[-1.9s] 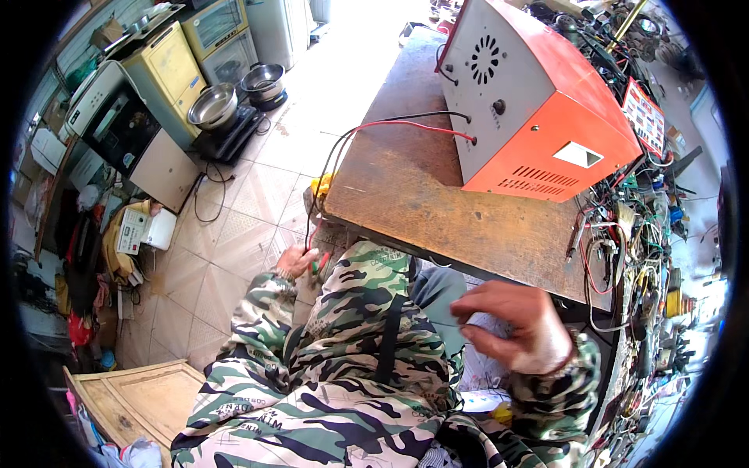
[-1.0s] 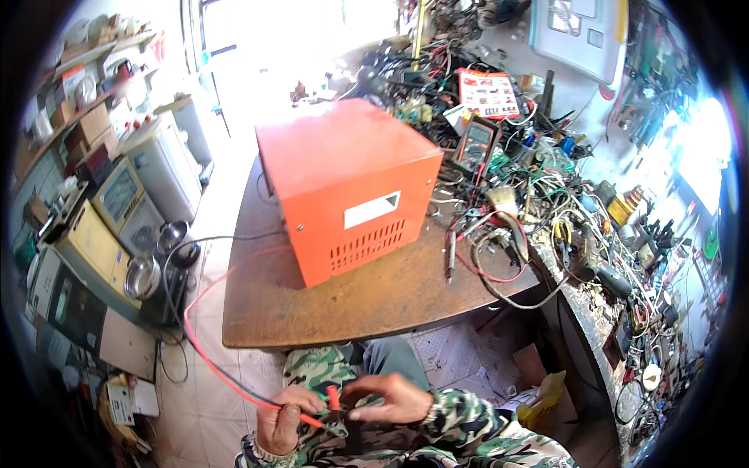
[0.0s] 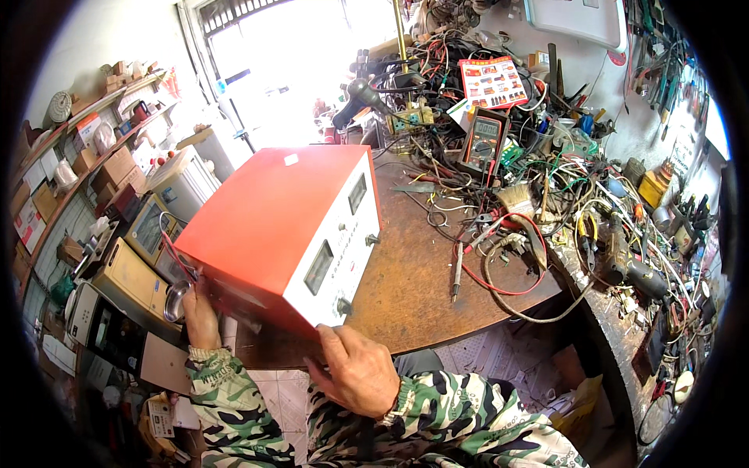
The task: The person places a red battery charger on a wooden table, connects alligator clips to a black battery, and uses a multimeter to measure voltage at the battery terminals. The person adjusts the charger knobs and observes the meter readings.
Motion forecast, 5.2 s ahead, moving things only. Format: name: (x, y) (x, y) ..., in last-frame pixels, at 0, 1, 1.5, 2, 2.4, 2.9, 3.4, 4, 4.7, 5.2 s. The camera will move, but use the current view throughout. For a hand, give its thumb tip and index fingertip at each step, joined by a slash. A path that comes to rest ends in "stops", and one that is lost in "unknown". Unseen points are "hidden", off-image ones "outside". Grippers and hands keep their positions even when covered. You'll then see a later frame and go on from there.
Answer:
red battery charger: (287, 234) (299, 213) (308, 212) stops
red alligator clip with red cable: (240, 316) (245, 313) (248, 312) (229, 348) (265, 362) (257, 369) (255, 367) (256, 367) stops
black power plug with cord: hidden hidden hidden hidden hidden hidden (417, 138) (417, 138) (413, 123) hidden
left hand: (197, 276)/(213, 277) (206, 245)/(220, 244) (215, 261)/(225, 262) (181, 302)/(193, 299) (228, 311)/(243, 314) (214, 322)/(229, 325) (215, 334)/(231, 331) (208, 343)/(228, 336) (206, 347)/(223, 343) (221, 324)/(238, 326)
right hand: (311, 357)/(320, 329) (379, 272)/(390, 233) (469, 221)/(474, 221) (510, 198)/(512, 191) (498, 188)/(497, 188) (475, 129)/(478, 131) (413, 142)/(415, 138) (414, 141)/(419, 142) (408, 130)/(413, 131) (415, 130)/(428, 134)

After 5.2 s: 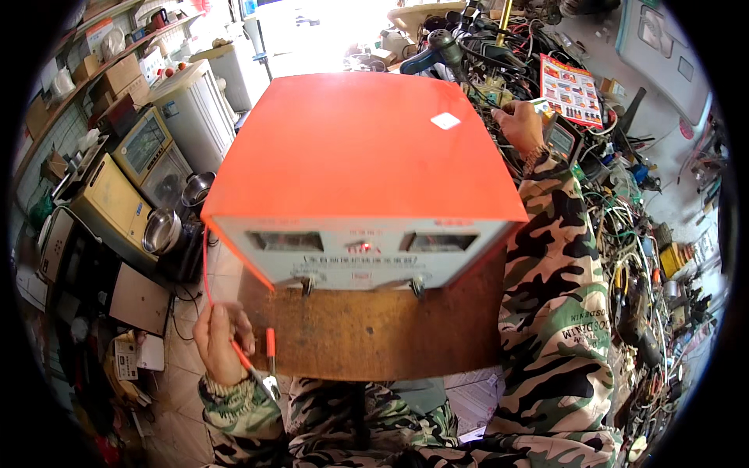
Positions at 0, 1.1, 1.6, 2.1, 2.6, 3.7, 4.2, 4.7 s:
red battery charger: (363, 181) (363, 181) (363, 181) (363, 181) (374, 185) (370, 143) (376, 144) (378, 145)
red alligator clip with red cable: (262, 367) (274, 354) (272, 355) (275, 350) (281, 331) (288, 321) (292, 324) (294, 324)
left hand: (214, 304)/(236, 306) (228, 283)/(254, 291) (227, 285)/(253, 293) (248, 280)/(259, 277) (279, 262)/(278, 266) (259, 214)/(261, 230) (268, 223)/(270, 238) (269, 224)/(271, 238)
right hand: (492, 111)/(502, 119) (466, 268)/(466, 265) (465, 271)/(467, 268) (459, 271)/(460, 264) (455, 266)/(457, 263) (479, 219)/(480, 229) (483, 221)/(479, 231) (482, 224)/(479, 225)

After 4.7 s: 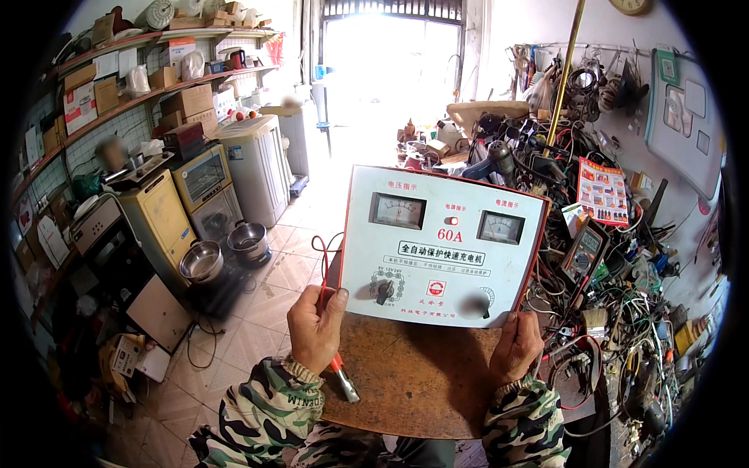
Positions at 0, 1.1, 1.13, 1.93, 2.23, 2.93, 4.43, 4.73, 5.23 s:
red battery charger: (442, 246) (442, 247) (442, 247) (443, 246) (444, 246) (443, 247) (442, 274) (437, 276) (442, 285)
red alligator clip with red cable: (343, 379) (345, 379) (345, 380) (346, 379) (347, 380) (347, 380) (350, 388) (349, 387) (381, 415)
left hand: (341, 293)/(338, 305) (341, 294)/(337, 306) (341, 294)/(337, 306) (343, 294)/(339, 306) (344, 295)/(339, 306) (344, 296)/(339, 308) (351, 313)/(337, 322) (351, 311)/(336, 319) (333, 330)/(314, 305)
right hand: (514, 316)/(512, 316) (517, 314)/(513, 322) (516, 314)/(513, 323) (512, 314)/(507, 315) (515, 310)/(509, 315) (515, 312)/(509, 315) (505, 319)/(505, 326) (497, 318)/(502, 324) (495, 315)/(499, 318)

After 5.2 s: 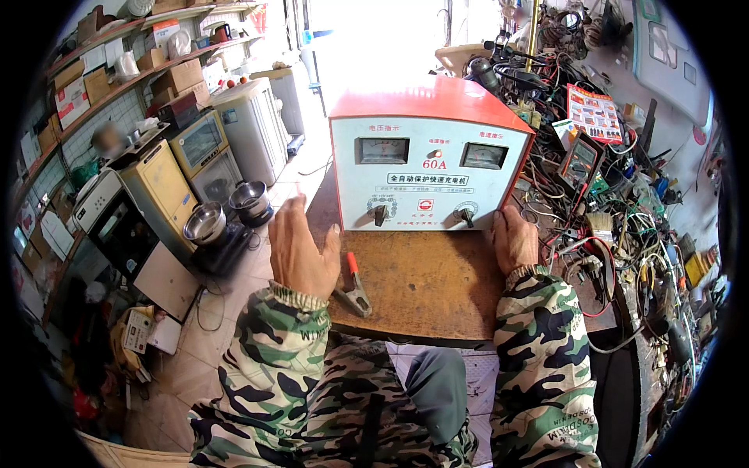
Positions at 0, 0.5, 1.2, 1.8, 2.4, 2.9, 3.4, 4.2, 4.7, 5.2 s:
left hand: (329, 226)/(308, 198) (388, 222)/(365, 232) (389, 210)/(372, 229) (392, 212)/(370, 233) (393, 212)/(374, 230) (394, 211)/(376, 228) (392, 212)/(374, 230) (393, 211)/(376, 228) (360, 223)/(348, 237) (318, 245)/(312, 270)

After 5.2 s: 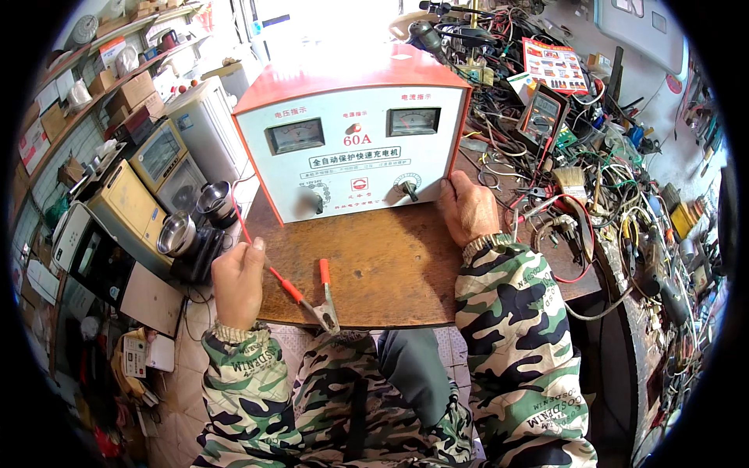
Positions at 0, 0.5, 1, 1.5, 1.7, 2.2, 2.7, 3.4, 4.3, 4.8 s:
left hand: (258, 242)/(259, 268) (254, 244)/(255, 272) (258, 246)/(257, 270) (259, 246)/(257, 269) (257, 247)/(256, 270) (257, 247)/(255, 270) (258, 247)/(258, 269) (264, 247)/(260, 270) (298, 234)/(284, 226) (638, 302)/(615, 296)
right hand: (443, 182)/(451, 183) (439, 184)/(449, 186) (441, 186)/(450, 187) (441, 187)/(451, 188) (440, 186)/(451, 188) (440, 187)/(448, 189) (440, 187)/(448, 187) (439, 188)/(448, 187) (407, 228)/(414, 209) (519, 345)/(526, 336)

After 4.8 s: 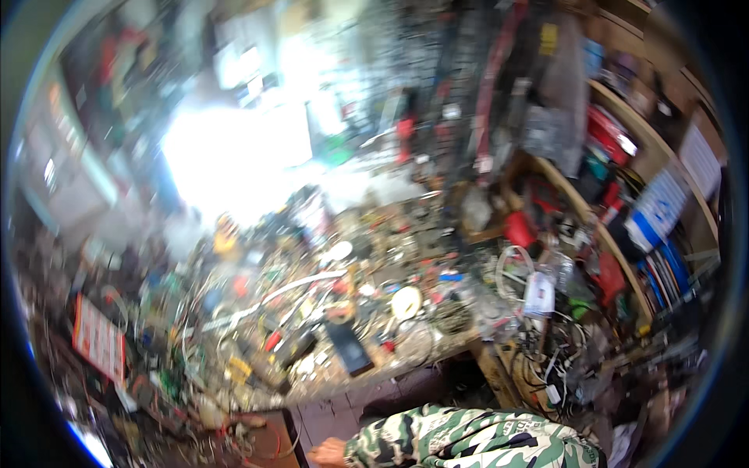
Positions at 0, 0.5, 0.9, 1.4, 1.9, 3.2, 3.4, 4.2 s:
black battery: hidden hidden hidden hidden (712, 126) hidden (697, 147) (303, 445)
left hand: (299, 425)/(291, 420) (419, 306)/(409, 304) (475, 281)/(466, 279) (477, 266)/(466, 268) (467, 270)/(456, 274) (420, 316)/(412, 321) (413, 352)/(403, 349) (341, 464)/(291, 434)
right hand: (317, 460)/(312, 456) (413, 366)/(414, 360) (548, 315)/(554, 313) unknown

